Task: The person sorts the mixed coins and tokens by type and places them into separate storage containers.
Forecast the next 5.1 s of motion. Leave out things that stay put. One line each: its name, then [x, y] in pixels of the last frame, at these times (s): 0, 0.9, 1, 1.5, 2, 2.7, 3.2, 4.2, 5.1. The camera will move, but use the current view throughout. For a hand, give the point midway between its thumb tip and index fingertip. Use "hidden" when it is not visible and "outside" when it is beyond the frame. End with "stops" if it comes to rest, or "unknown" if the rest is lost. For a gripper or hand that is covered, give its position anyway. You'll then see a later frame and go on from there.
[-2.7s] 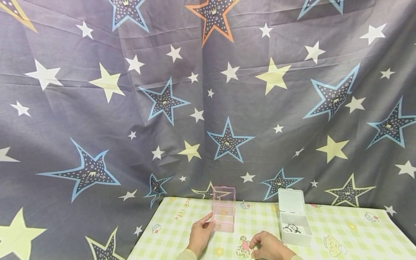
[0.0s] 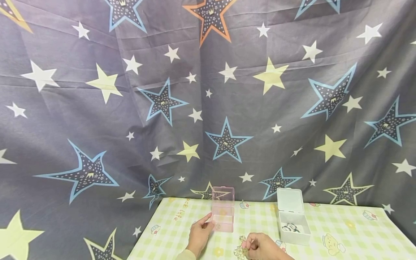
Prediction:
gold coin: [248, 248] [248, 233] [246, 231] [233, 222] [229, 222] [227, 225] stops
right hand: [241, 251] [243, 230] [242, 228] [229, 219] [227, 219] [229, 220] [235, 222] [247, 246] [245, 258]

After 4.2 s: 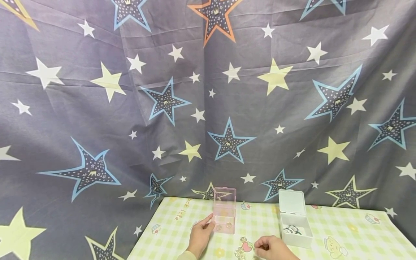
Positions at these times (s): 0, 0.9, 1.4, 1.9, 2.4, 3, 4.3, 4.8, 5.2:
gold coin: hidden hidden hidden hidden hidden hidden hidden [250, 250] [245, 241]
right hand: [249, 248] [247, 259] [249, 259] [249, 259] [248, 258] [248, 258] [248, 259] [246, 253] [240, 240]

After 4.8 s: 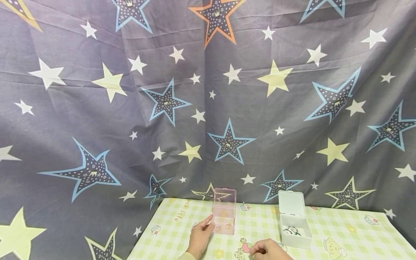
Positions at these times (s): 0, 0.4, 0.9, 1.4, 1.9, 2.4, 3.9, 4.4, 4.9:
gold coin: [250, 251] [245, 242] [236, 224] [230, 222] stops
right hand: [246, 254] [240, 241] [231, 221] [226, 219] [226, 219] [228, 219] [237, 239] [238, 241] [239, 243]

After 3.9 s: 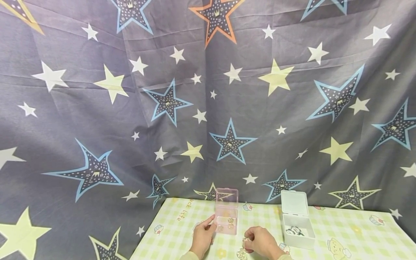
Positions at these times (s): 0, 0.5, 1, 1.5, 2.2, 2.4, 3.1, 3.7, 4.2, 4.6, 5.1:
gold coin: [246, 240] [245, 240] [245, 240] [245, 240] [244, 238] [242, 240] [242, 224] [235, 221] [234, 221] [232, 221] hidden
right hand: [239, 239] [240, 240] [241, 243] [241, 241] [238, 240] [236, 240] [236, 221] [230, 217] [230, 218] [231, 218] [236, 224]

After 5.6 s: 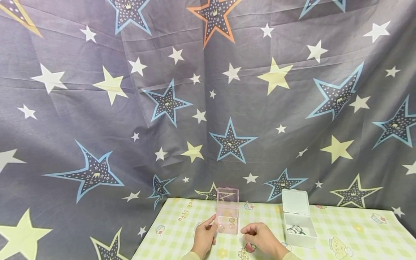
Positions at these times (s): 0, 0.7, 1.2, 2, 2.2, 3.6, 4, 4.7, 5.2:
gold coin: hidden hidden [242, 249] [248, 245] [249, 245] [248, 245] [248, 244] [244, 225] [237, 223]
right hand: [237, 234] [237, 248] [237, 250] [242, 244] [242, 244] [242, 245] [242, 244] [238, 222] [233, 219]

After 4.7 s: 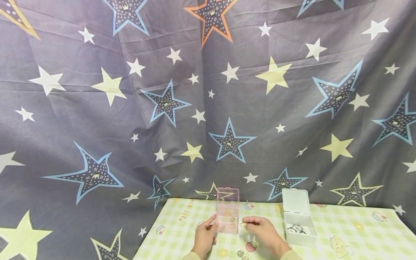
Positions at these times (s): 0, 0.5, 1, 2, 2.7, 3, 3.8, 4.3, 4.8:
gold coin: [244, 225] [237, 223] [235, 222] [232, 226] stops
right hand: [239, 222] [233, 218] [232, 218] [238, 233] [238, 252] [238, 253] [241, 256] stops

